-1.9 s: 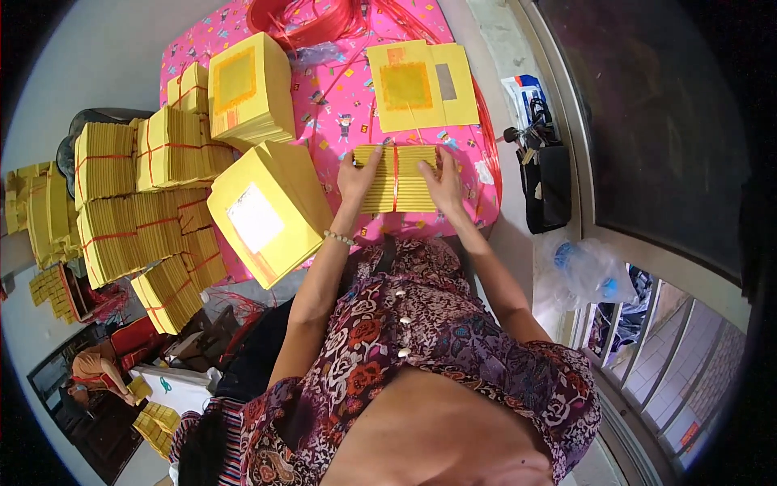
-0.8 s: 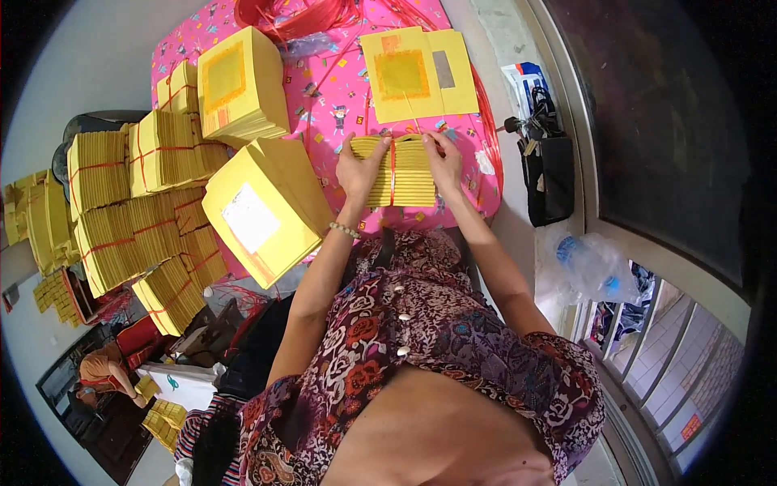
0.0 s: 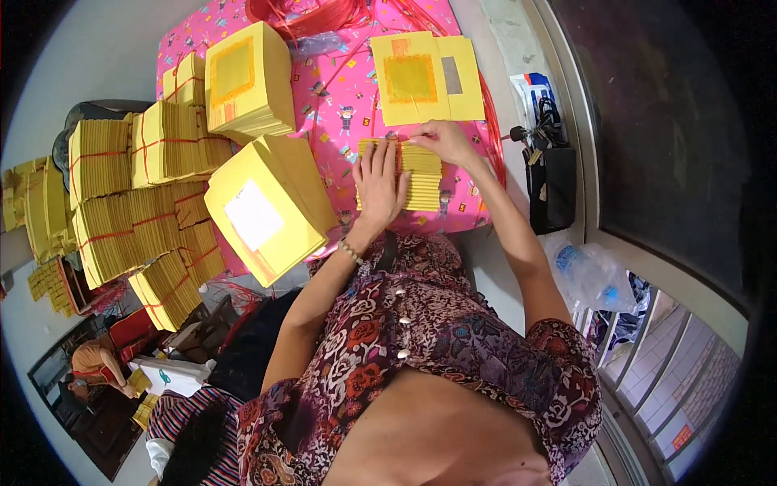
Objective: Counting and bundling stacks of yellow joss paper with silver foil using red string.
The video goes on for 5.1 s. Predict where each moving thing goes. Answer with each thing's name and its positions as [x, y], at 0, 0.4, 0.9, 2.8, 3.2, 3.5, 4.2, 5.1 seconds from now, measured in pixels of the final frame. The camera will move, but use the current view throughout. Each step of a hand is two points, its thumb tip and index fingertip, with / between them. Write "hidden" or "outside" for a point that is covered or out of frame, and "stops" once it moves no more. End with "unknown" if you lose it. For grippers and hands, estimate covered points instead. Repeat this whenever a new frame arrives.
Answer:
left hand: [403, 169]/[388, 143] [403, 173]/[389, 145] [400, 174]/[388, 145] [367, 147]/[351, 140] [354, 149]/[349, 148] [356, 152]/[356, 159] [373, 170]/[353, 160] [369, 162]/[358, 154]
right hand: [413, 142]/[412, 135] [412, 141]/[411, 137] [409, 143]/[406, 139] [423, 144]/[420, 133] [454, 147]/[451, 140] [447, 168]/[438, 171] [430, 169]/[430, 163] [427, 164]/[430, 162]

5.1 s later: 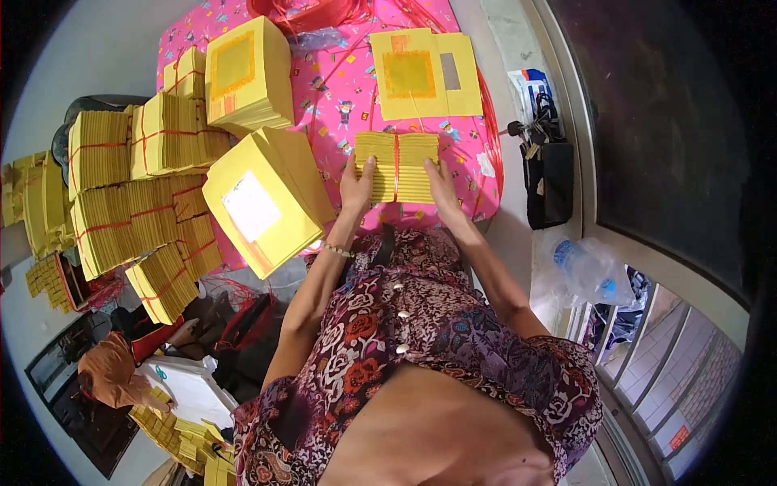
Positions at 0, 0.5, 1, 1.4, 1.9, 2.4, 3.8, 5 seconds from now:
left hand: [370, 158]/[359, 149] [355, 151]/[363, 153] [380, 178]/[364, 165] [391, 183]/[358, 167] [391, 180]/[366, 165] [386, 177]/[374, 167] [375, 151]/[351, 145] [367, 131]/[352, 130]
right hand: [429, 161]/[431, 159] [448, 163]/[445, 155] [437, 187]/[449, 154] [456, 174]/[478, 158] [437, 166]/[440, 163] [437, 166]/[439, 162] [436, 155]/[451, 140] [377, 129]/[378, 123]

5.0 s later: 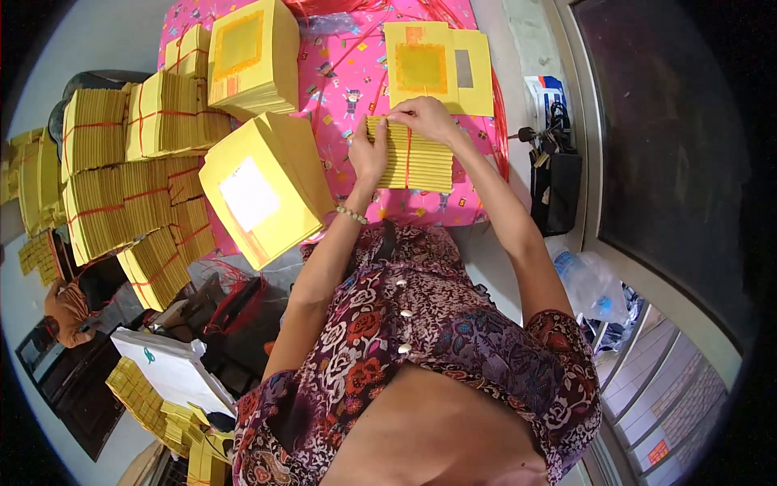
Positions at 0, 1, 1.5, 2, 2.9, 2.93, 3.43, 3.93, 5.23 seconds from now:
yellow joss paper bundle tied with red string: [410, 154] [415, 154] [413, 149] [399, 161] [70, 223] [62, 222] hidden [78, 67] hidden
left hand: [382, 121]/[365, 118] [378, 131]/[362, 127] [391, 169]/[377, 153] [391, 202]/[359, 159] [97, 258]/[91, 238] [84, 256]/[83, 236] [24, 180]/[35, 161] [58, 106]/[77, 91] [185, 268]/[184, 254]
right hand: [392, 119]/[393, 114] [432, 116]/[433, 111] [439, 178]/[453, 156] [421, 202]/[444, 170] [70, 211]/[53, 165] [57, 207]/[43, 165] unknown

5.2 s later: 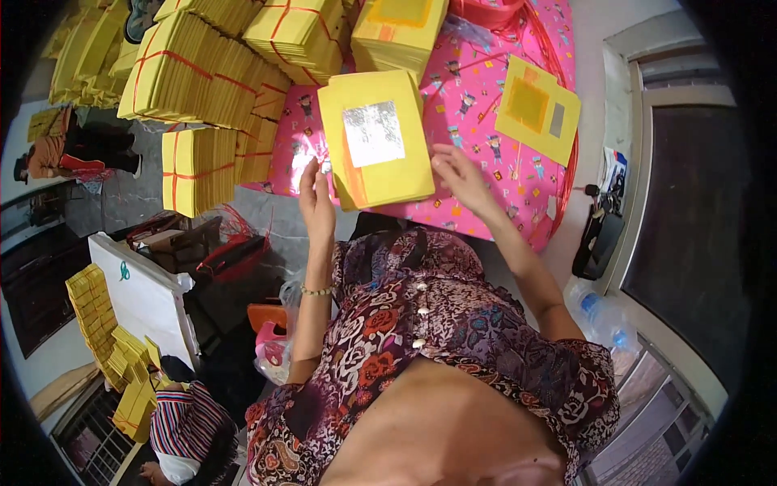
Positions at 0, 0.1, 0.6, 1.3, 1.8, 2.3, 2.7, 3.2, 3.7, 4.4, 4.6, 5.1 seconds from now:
first batch of yellow joss paper sheets: hidden hidden hidden [366, 166] [361, 177] [356, 161] [364, 158] [376, 130] [405, 165] [402, 155] [399, 160] [402, 164]
left hand: [318, 173]/[315, 159] [334, 193]/[327, 175] [368, 236]/[341, 219] [350, 228]/[338, 212] [341, 237]/[337, 223] [337, 211]/[327, 198] [358, 207]/[355, 182] [353, 186]/[349, 166] [376, 188]/[360, 158] [368, 151]/[371, 133] [370, 146]/[379, 128] [382, 155]/[382, 129]
right hand: [433, 160]/[434, 149] [440, 183]/[438, 173] [432, 211]/[432, 187] [401, 218]/[392, 196] [395, 218]/[398, 208] [391, 192]/[396, 186] [400, 189]/[403, 182] [419, 161]/[432, 121] [413, 210]/[396, 149] [408, 169]/[407, 133] [411, 170]/[404, 137] [409, 177]/[404, 136]

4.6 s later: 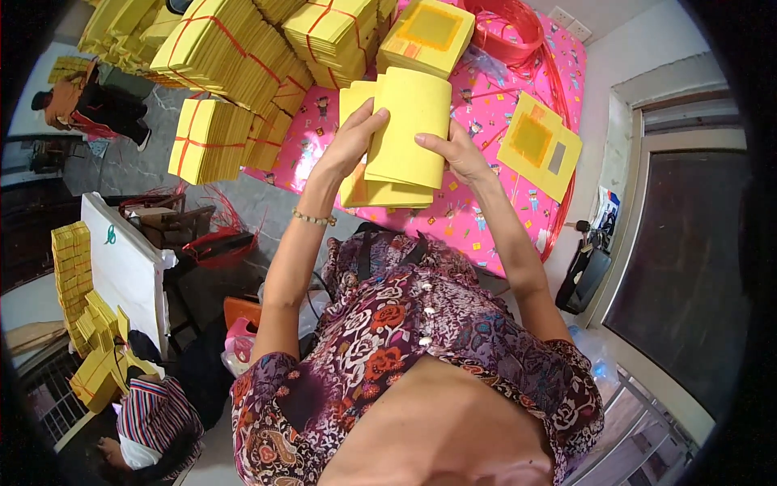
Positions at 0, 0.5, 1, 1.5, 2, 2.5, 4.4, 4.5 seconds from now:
first batch of yellow joss paper sheets: [409, 129] [411, 132] [424, 135] [435, 136] [434, 140] [432, 141] [471, 149] [472, 152]
left hand: [387, 109]/[396, 101] [395, 119]/[398, 101] [407, 132]/[400, 105] [418, 135]/[406, 100] [420, 137]/[412, 105] [419, 127]/[418, 108] [454, 139]/[449, 113] [456, 141]/[452, 115]
right hand: [419, 136]/[416, 113] [416, 142]/[416, 112] [429, 147]/[434, 111] [443, 142]/[446, 114] [443, 140]/[442, 118] [442, 128]/[439, 114] [493, 130]/[483, 129] [498, 130]/[488, 128]

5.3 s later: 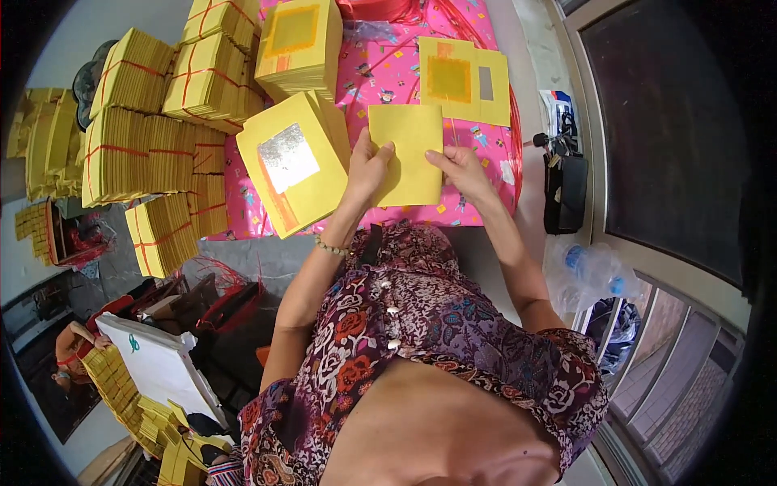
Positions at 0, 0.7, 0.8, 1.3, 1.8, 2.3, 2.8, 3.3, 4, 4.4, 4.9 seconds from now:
first batch of yellow joss paper sheets: [406, 154] [418, 169] [418, 169] [417, 154] [429, 162] [365, 195] stops
left hand: [389, 143]/[387, 124] [405, 158]/[402, 141] [403, 157]/[400, 141] [395, 149]/[386, 135] [300, 202]/[294, 185] [285, 237]/[238, 216] [282, 238]/[237, 217] [279, 241]/[256, 222] [274, 244]/[258, 229] [270, 242]/[256, 227] [267, 238]/[255, 226]
right hand: [427, 155]/[421, 161] [450, 136]/[440, 137] [448, 142]/[439, 143] [435, 181]/[429, 176] [444, 186]/[455, 179] [264, 129]/[260, 107] [250, 140]/[247, 121] [251, 143]/[246, 124] [299, 224]/[289, 208] [289, 214]/[292, 208] [290, 206]/[296, 204]

